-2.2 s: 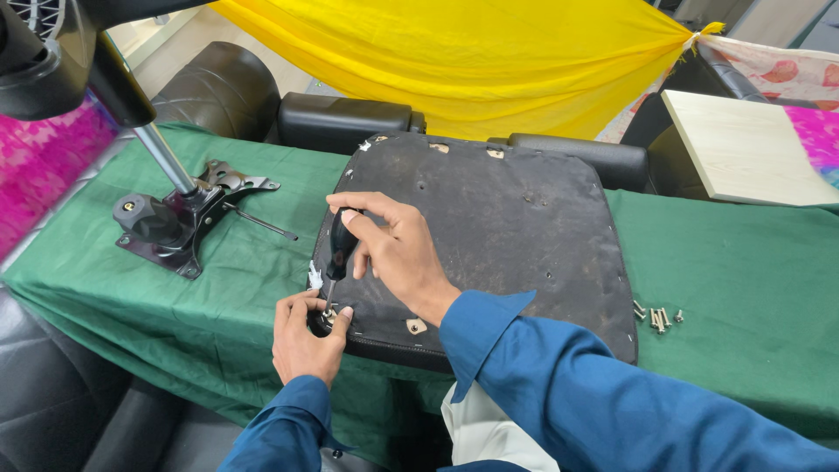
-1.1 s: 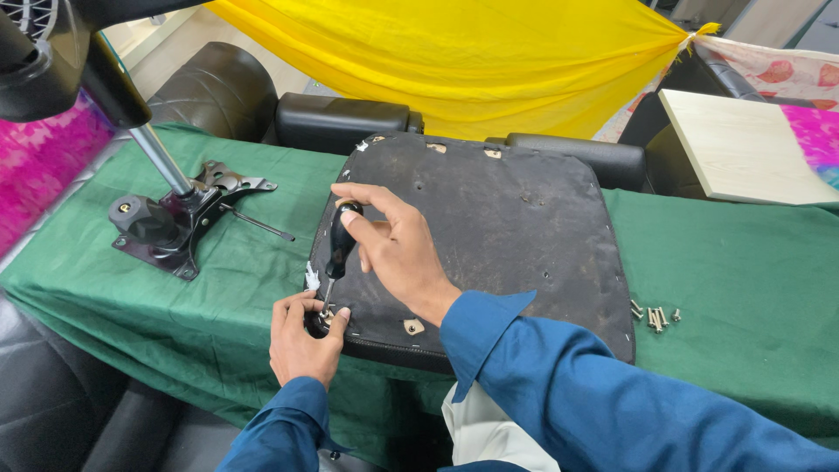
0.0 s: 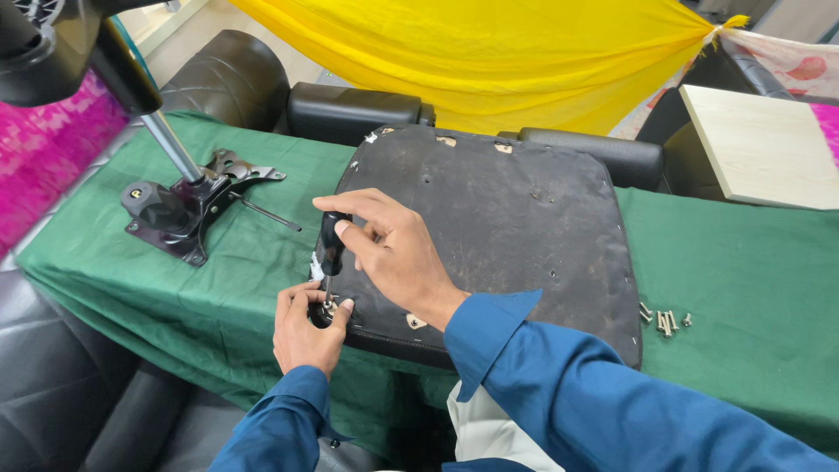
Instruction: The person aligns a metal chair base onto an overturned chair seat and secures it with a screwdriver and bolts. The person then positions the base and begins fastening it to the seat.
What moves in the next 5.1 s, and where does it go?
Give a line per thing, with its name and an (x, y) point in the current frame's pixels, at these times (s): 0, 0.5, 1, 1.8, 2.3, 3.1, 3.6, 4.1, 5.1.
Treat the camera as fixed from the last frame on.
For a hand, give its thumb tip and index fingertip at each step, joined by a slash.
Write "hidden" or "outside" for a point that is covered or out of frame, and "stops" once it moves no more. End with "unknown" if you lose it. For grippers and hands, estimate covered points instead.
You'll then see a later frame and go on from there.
black-handled screwdriver: (332, 252) (332, 256) (327, 257) (333, 261) (331, 262) (340, 252) (342, 255) (427, 213) (527, 251)
right hand: (338, 231)/(321, 209) (332, 230)/(319, 212) (323, 232)/(312, 213) (323, 233)/(322, 218) (320, 235)/(316, 216) (348, 235)/(336, 204) (348, 241)/(336, 209) (447, 211)/(445, 191) (540, 320)/(546, 276)

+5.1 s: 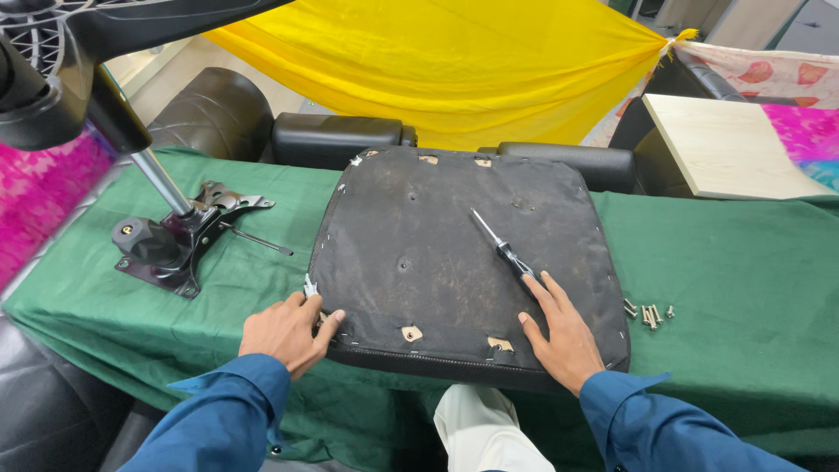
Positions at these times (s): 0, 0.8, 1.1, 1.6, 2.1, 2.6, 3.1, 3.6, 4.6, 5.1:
right hand: (523, 319)/(527, 277) (523, 316)/(518, 285) (523, 317)/(518, 291) (521, 315)/(515, 293) (522, 317)/(522, 291) (559, 288)/(574, 316) (548, 296)/(566, 326) stops

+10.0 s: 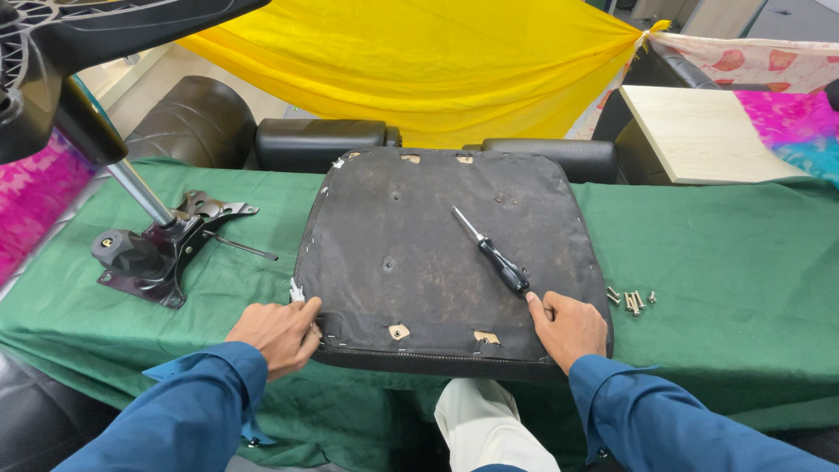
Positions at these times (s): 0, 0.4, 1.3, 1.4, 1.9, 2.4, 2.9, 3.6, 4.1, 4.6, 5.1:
black-handled screwdriver: (490, 250) (490, 250) (490, 250) (490, 250) (490, 250) (490, 250) (490, 250) (490, 250) (534, 227) (696, 288) (682, 284)
small silver bolt: hidden hidden (456, 274) (458, 268) (478, 257) (619, 248) (616, 268) hidden hidden hidden hidden
left hand: (315, 326)/(303, 319) (320, 325)/(298, 326) (445, 264)/(447, 266) (455, 261)/(457, 268) (464, 255)/(477, 274) (427, 289)/(407, 246) stops
right hand: (531, 295)/(550, 322) (530, 296)/(549, 322) (466, 269)/(462, 254) (464, 271)/(457, 258) (477, 267)/(482, 260) (617, 259)/(622, 249) (619, 274)/(624, 270) (603, 247)/(607, 246) (538, 250)/(550, 242) (688, 300)/(710, 300) (691, 292)/(719, 297)

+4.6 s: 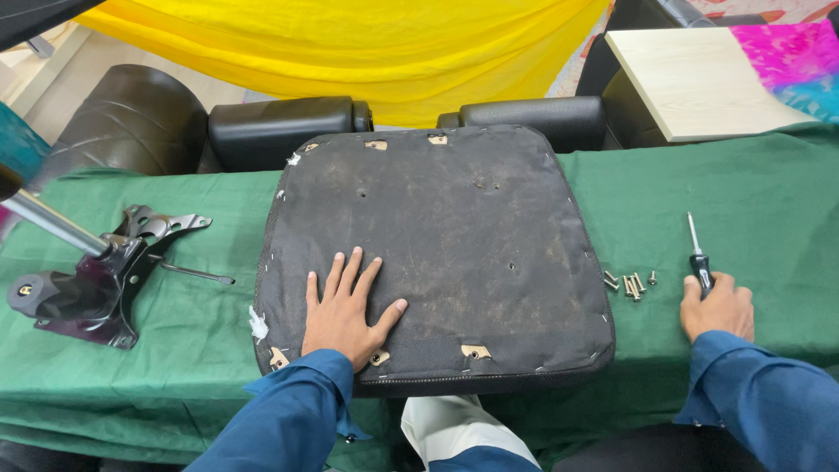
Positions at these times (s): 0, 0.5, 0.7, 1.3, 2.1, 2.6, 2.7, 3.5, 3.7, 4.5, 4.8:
black-handled screwdriver: (700, 266) (684, 262) (684, 271) stops
chair base with gas lift and metal mounting plate: (47, 219) (47, 219) (47, 219) (47, 219) (26, 193) (47, 204) (47, 207) (111, 259) (108, 251) (63, 121) (171, 115)
left hand: (402, 305)/(375, 259) (400, 307)/(372, 261) (398, 307)/(372, 260) (309, 270)/(284, 250) (145, 205)/(70, 218) (38, 169)/(13, 188) (34, 173)/(22, 193) (89, 216)/(80, 223) (88, 210)/(80, 215) (94, 126)/(87, 122) (206, 122)/(205, 124)
right hand: (690, 278)/(713, 276) (694, 270)/(723, 271) (692, 253)/(712, 255) (480, 258)/(484, 245) (332, 288)/(334, 251) (327, 289)/(324, 247) (325, 288)/(324, 247) (320, 286)/(321, 246) (321, 287)/(321, 246) (326, 304)/(330, 260) (399, 246)/(414, 223)

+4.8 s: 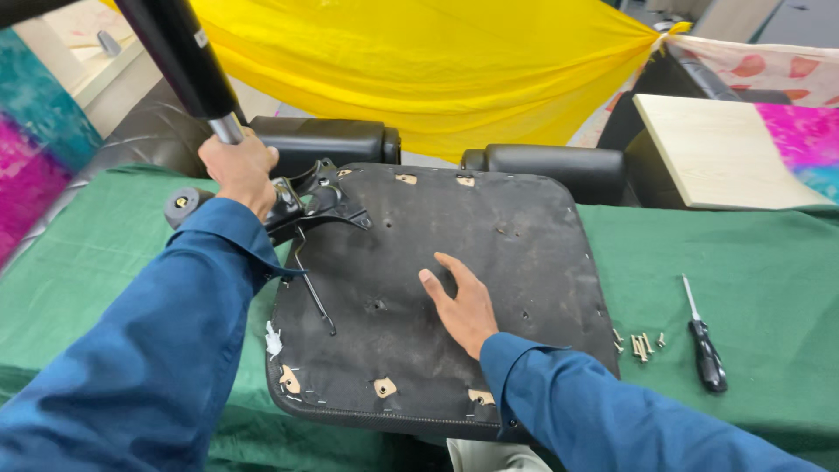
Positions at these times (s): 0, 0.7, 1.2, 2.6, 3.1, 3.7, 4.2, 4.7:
chair base with gas lift and metal mounting plate: (227, 130) (444, 151) (476, 157) (470, 170) (478, 173) stops
left hand: (256, 137)/(254, 139) (463, 188)/(458, 181) (490, 198)/(485, 191) (423, 318)/(391, 253) (423, 317)/(390, 248) (421, 315)/(395, 246) (424, 317)/(390, 253) (417, 319)/(382, 278)
right hand: (425, 274)/(440, 253) (528, 306)/(551, 277) (535, 326)/(556, 294) (518, 323)/(535, 278) (501, 297)/(503, 274) (510, 288)/(505, 276) (520, 315)/(540, 272) (532, 318)/(545, 290)

